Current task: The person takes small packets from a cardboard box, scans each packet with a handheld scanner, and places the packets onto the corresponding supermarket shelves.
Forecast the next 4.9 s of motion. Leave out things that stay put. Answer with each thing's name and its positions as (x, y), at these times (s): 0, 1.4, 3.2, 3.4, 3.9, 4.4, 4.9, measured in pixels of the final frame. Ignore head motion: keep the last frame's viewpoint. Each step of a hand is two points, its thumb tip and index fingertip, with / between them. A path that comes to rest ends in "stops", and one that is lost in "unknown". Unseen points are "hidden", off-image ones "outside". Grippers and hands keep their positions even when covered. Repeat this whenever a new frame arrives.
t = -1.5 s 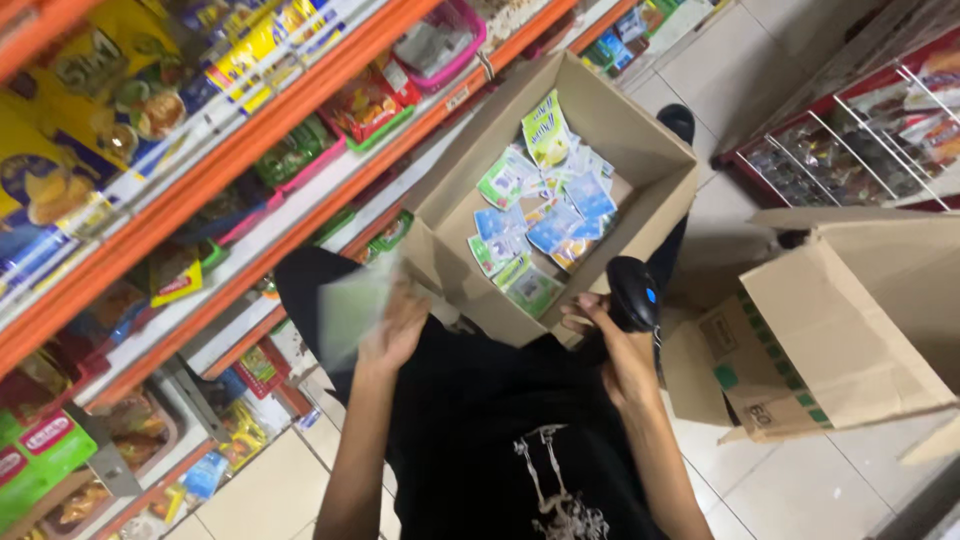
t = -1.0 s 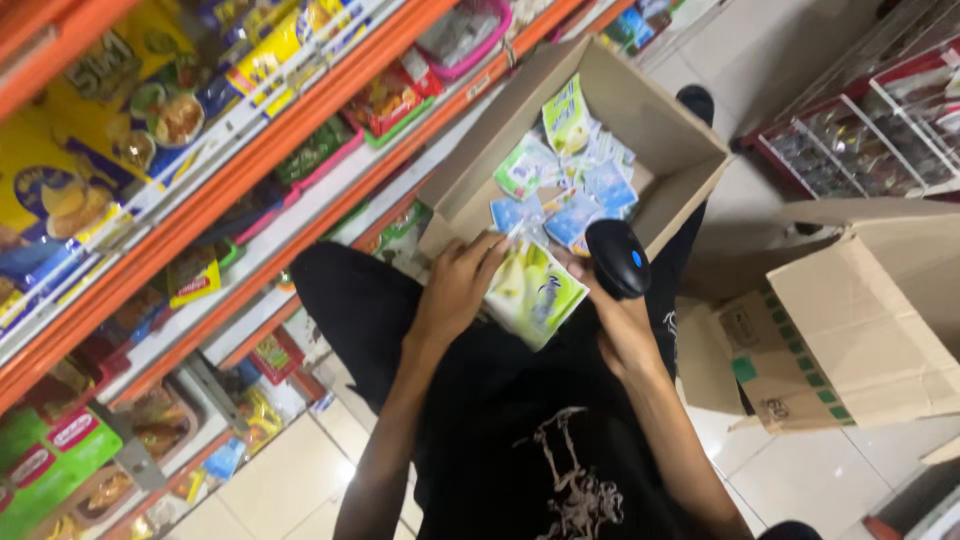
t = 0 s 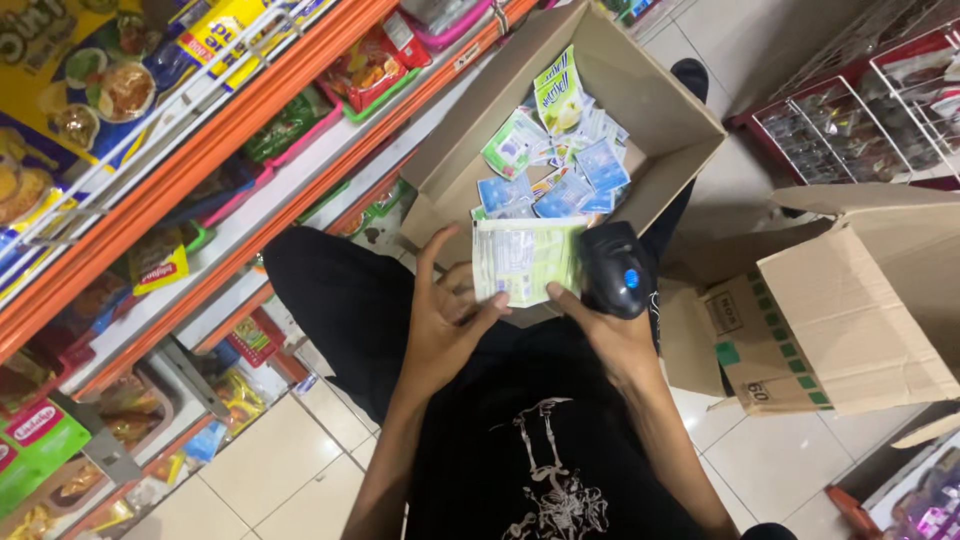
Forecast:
black handheld barcode scanner: (615, 268) (600, 264) hidden hidden hidden outside (650, 348)
light green Nutrijell packet: (525, 261) (525, 288) hidden hidden hidden hidden hidden
left hand: (504, 299)/(468, 238) (512, 363)/(547, 338) unknown

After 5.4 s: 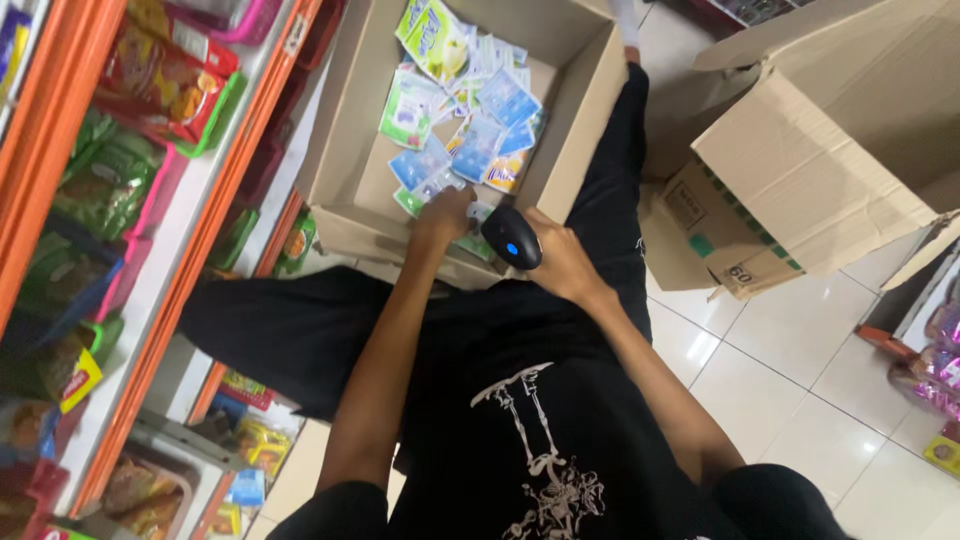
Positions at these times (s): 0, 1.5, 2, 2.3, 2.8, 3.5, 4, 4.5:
black handheld barcode scanner: (511, 237) (480, 342) (482, 345) (502, 365) (442, 397) (512, 333) (567, 310) (489, 253)
light green Nutrijell packet: (474, 233) (453, 258) (431, 281) (467, 274) (407, 286) (412, 274) (464, 356) (425, 332)
left hand: (473, 228)/(469, 203) (440, 304)/(447, 270) (381, 285)/(448, 258) (384, 291)/(445, 259) (419, 325)/(407, 277) (450, 310)/(407, 264) (463, 395)/(443, 312) (449, 440)/(369, 356)
right hand: (528, 253)/(516, 226) (494, 316)/(497, 310) (494, 343)/(481, 317) (512, 352)/(507, 310) (462, 380)/(441, 363) (493, 356)/(500, 344) (512, 337)/(525, 321) (445, 327)/(440, 283)

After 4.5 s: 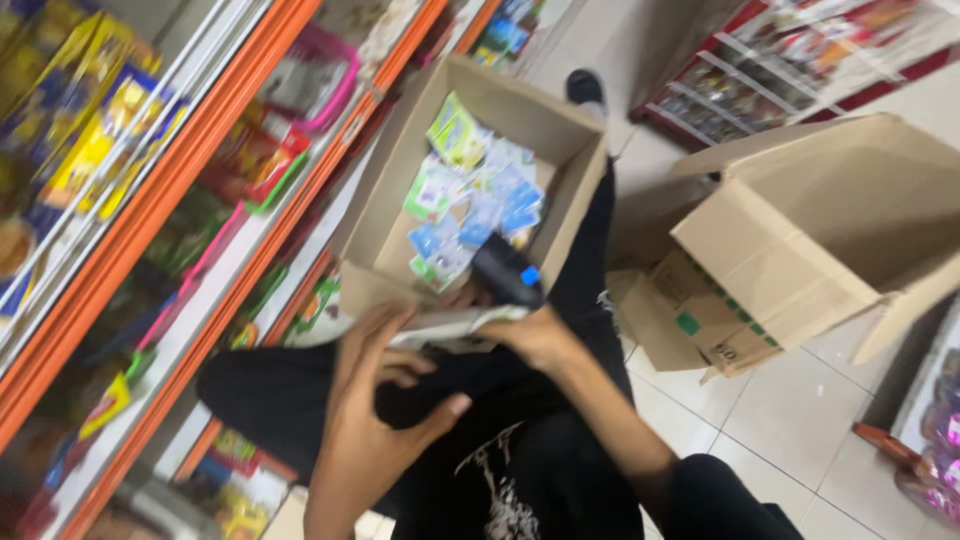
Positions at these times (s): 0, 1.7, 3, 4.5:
black handheld barcode scanner: (509, 272) hidden hidden (547, 313)

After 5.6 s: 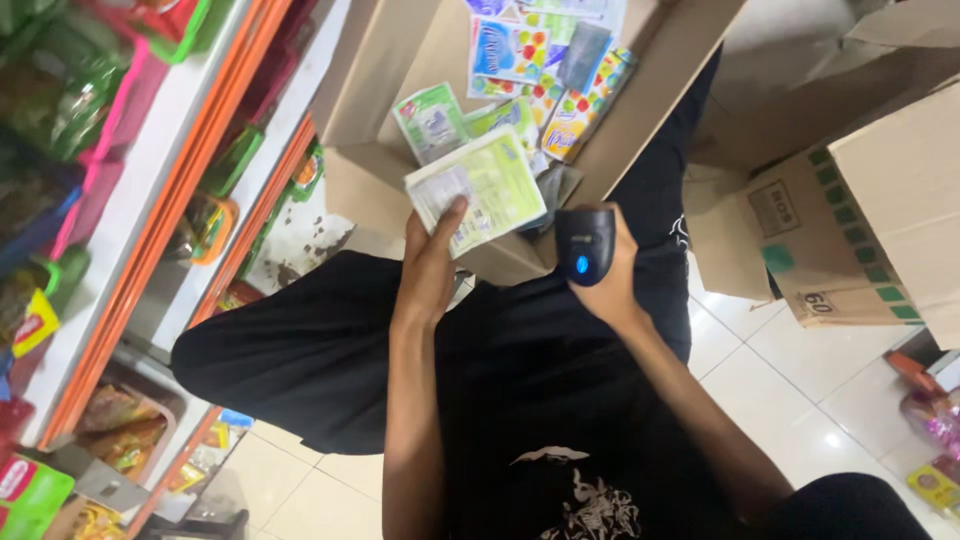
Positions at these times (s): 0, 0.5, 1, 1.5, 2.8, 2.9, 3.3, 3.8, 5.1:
black handheld barcode scanner: (583, 246) (488, 334) (537, 239) (482, 252) (368, 202) (247, 230) hidden hidden hidden
light green Nutrijell packet: (475, 191) (429, 239) (435, 264) (224, 324) (233, 298) outside hidden hidden hidden
left hand: (470, 208)/(468, 187) (439, 289)/(409, 226) (424, 290)/(408, 238) (184, 317)/(206, 275) (135, 475)/(61, 397) outside unknown
right hand: (568, 246)/(575, 220) (540, 346)/(507, 310) (504, 290)/(487, 246) (447, 295)/(440, 274) (302, 289)/(323, 236) (185, 355)/(197, 275) unknown

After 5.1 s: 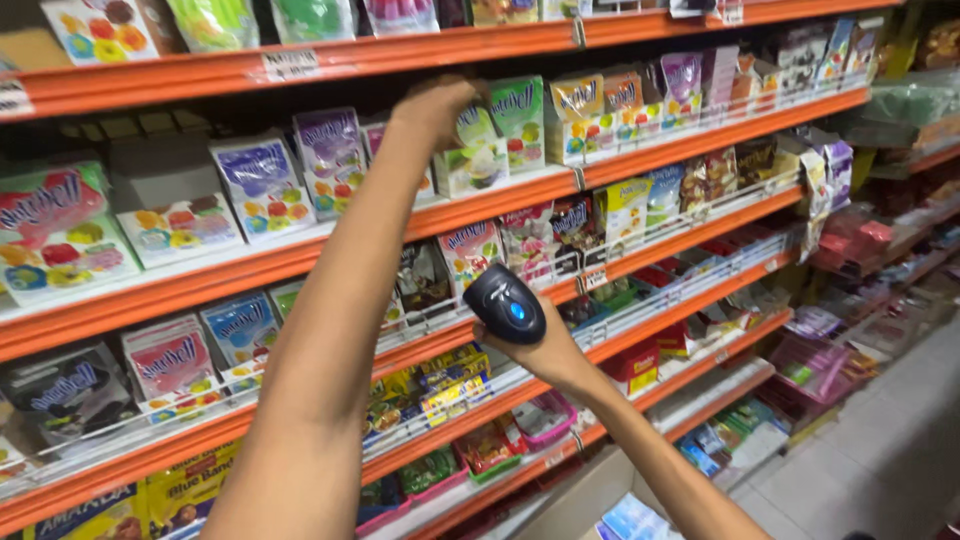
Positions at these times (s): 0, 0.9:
black handheld barcode scanner: (504, 305) outside
left hand: (461, 146)/(483, 99) outside
right hand: (473, 333)/(485, 314) outside

